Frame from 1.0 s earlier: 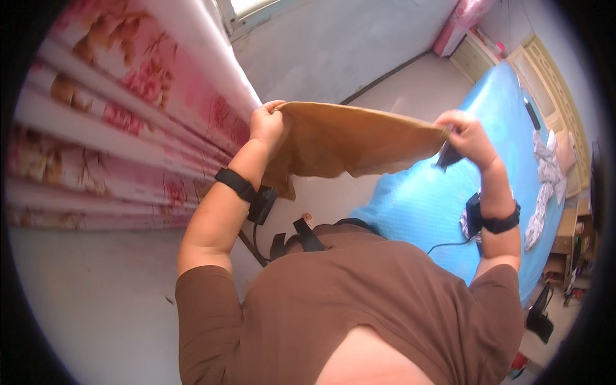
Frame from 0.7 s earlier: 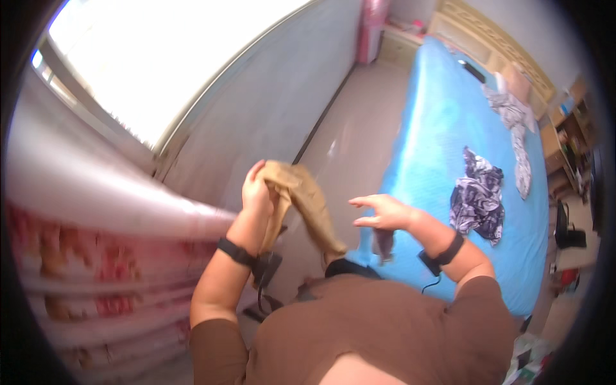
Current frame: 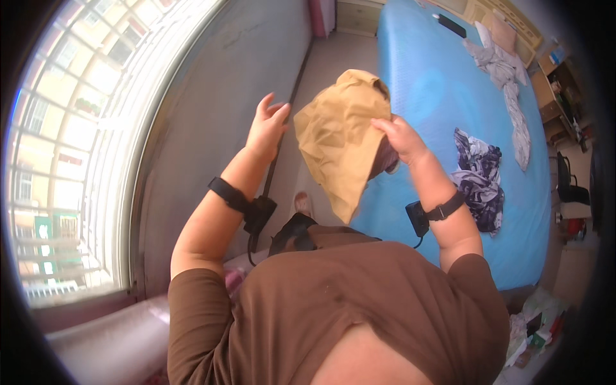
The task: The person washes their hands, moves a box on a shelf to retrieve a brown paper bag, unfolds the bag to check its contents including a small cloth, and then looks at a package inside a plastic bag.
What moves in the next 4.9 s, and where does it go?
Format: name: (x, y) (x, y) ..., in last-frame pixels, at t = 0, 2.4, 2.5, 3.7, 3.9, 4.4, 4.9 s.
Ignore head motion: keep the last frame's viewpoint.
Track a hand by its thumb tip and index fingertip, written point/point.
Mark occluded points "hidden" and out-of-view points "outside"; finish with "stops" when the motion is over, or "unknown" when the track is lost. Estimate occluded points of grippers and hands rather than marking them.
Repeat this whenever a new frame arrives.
brown paper bag: (343, 138) outside outside outside outside outside outside
small purple striped cloth: (386, 159) outside outside outside stops
left hand: (283, 111)/(269, 106) outside outside outside outside outside outside
right hand: (378, 118)/(368, 118) outside outside outside stops

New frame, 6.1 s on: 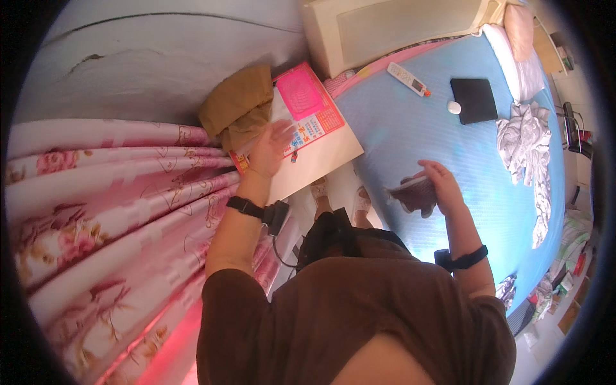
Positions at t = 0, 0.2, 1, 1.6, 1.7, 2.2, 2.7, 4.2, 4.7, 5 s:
small purple striped cloth: (416, 194) (455, 188) (464, 321) (438, 370) (439, 362) (454, 364) (469, 365) (513, 333) (537, 313) (545, 303)
left hand: (269, 124)/(283, 122) (356, 114)/(378, 117) (467, 326)/(461, 325) (444, 367)/(437, 367) (448, 361)/(443, 363) (463, 364)/(460, 364) (476, 363)/(474, 364) (517, 332)/(518, 330) (541, 311)/(540, 309) (551, 299)/(549, 299)
right hand: (428, 167)/(421, 163) (471, 177)/(461, 163) (473, 323)/(475, 316) (432, 380)/(434, 375) (425, 383)/(427, 379) outside outside (505, 347)/(505, 344) (530, 331)/(526, 331) (531, 328)/(527, 329)

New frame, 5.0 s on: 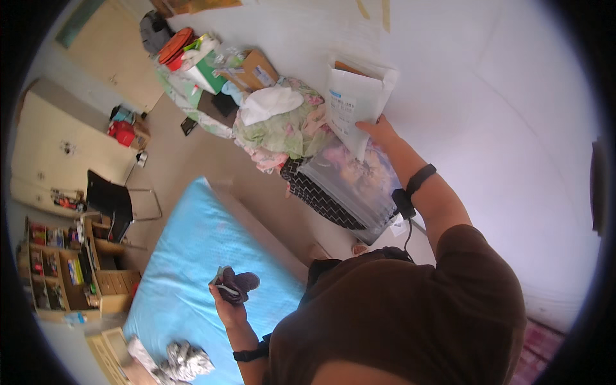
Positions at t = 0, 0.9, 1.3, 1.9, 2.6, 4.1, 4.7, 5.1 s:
small purple striped cloth: (236, 285) (256, 172) (276, 158) (278, 145) (290, 186) hidden (303, 124) (297, 103)
white padded mailer: (356, 103) (390, 126) (384, 120) stops
small cardboard box: (252, 72) (252, 72) (252, 72) (252, 72) (245, 67) (293, 131) (292, 132) (300, 128)
clear plastic bag of green packets: (231, 60) (231, 60) (231, 60) (231, 60) (234, 56) (295, 107) (304, 115) (293, 115)
left hand: (211, 283)/(222, 273) (248, 155)/(254, 152) (277, 151)/(285, 152) (219, 89)/(225, 95) (229, 71)/(234, 70) (284, 122)/(296, 117) (281, 118)/(291, 113) (270, 109)/(276, 103)
right hand: (360, 122)/(371, 113) (397, 158)/(416, 147) (313, 168)/(322, 142) (282, 130)/(280, 141) (289, 173)/(297, 173) (300, 116)/(305, 103) (297, 150)/(289, 135) (298, 130)/(290, 122)

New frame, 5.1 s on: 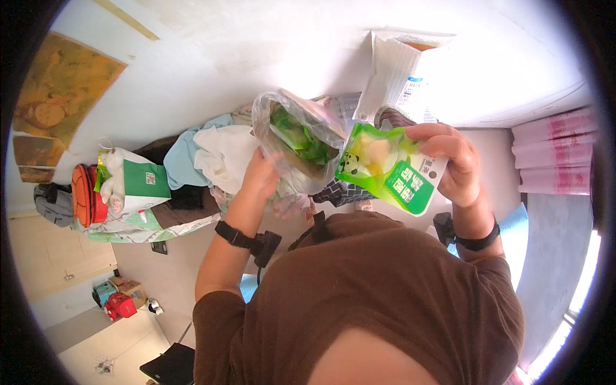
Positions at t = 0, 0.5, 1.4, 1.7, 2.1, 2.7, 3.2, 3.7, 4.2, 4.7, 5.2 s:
small purple striped cloth: (394, 121) (384, 142) (368, 175) (367, 175) (368, 175) (372, 166) (370, 173) (364, 158) (366, 155) (362, 156) (363, 142)
clear plastic bag of green packets: (300, 137) (271, 117) (271, 117) (271, 117) (271, 117) (271, 117) (318, 150) (313, 144) (315, 141) (303, 143) (300, 139)
green snack packet: (393, 167) (385, 171) (323, 111) (324, 113) (320, 117) (253, 117) (254, 97) (266, 110) (294, 158) (294, 134) hidden
left hand: (269, 150)/(264, 140) (333, 161)/(333, 139) (312, 139)/(309, 126) (321, 160)/(314, 129) (326, 167)/(315, 129) (263, 151)/(259, 140) (266, 141)/(247, 117) (269, 142)/(260, 126) (276, 181)/(272, 165) (293, 150)/(286, 138) (286, 149)/(287, 147)
right hand: (422, 152)/(427, 150) (392, 128)/(384, 105) (347, 139)/(338, 141) (348, 138)/(338, 140) (346, 137)/(338, 143) (365, 135)/(356, 126) (350, 151)/(349, 127) (337, 137)/(342, 130) (348, 130)/(350, 133) (347, 129)/(346, 133) (343, 105)/(346, 111)

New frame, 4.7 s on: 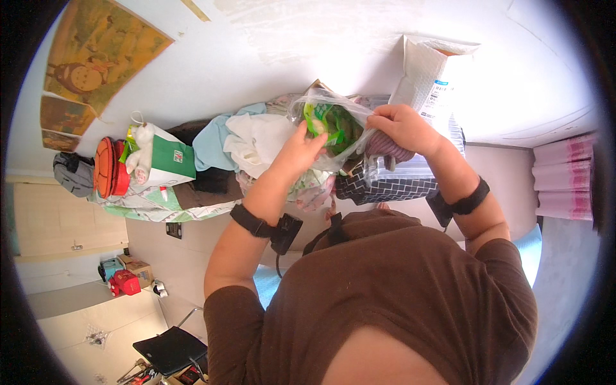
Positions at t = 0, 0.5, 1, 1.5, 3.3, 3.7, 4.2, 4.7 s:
small purple striped cloth: (387, 147) (389, 135) (398, 114) (398, 161) (218, 242) (185, 283) (176, 301) (141, 300)
small cardboard box: (329, 125) (329, 125) (339, 117) (337, 123) (281, 140) (281, 140) hidden hidden
clear plastic bag of green packets: (334, 127) (330, 127) (333, 108) (342, 119) (251, 157) hidden hidden hidden
left hand: (322, 138)/(315, 127) (314, 138)/(315, 138) (322, 125)/(322, 123) (328, 129)/(335, 126) (213, 237)/(216, 227) (177, 288)/(180, 282) (172, 306)/(173, 302) (142, 301)/(142, 296)
right hand: (374, 120)/(373, 125) (372, 98)/(374, 105) (383, 92)/(390, 91) (384, 133)/(390, 130) (210, 228)/(202, 227) (186, 248)/(188, 247) (158, 267)/(161, 267) (143, 297)/(138, 300)

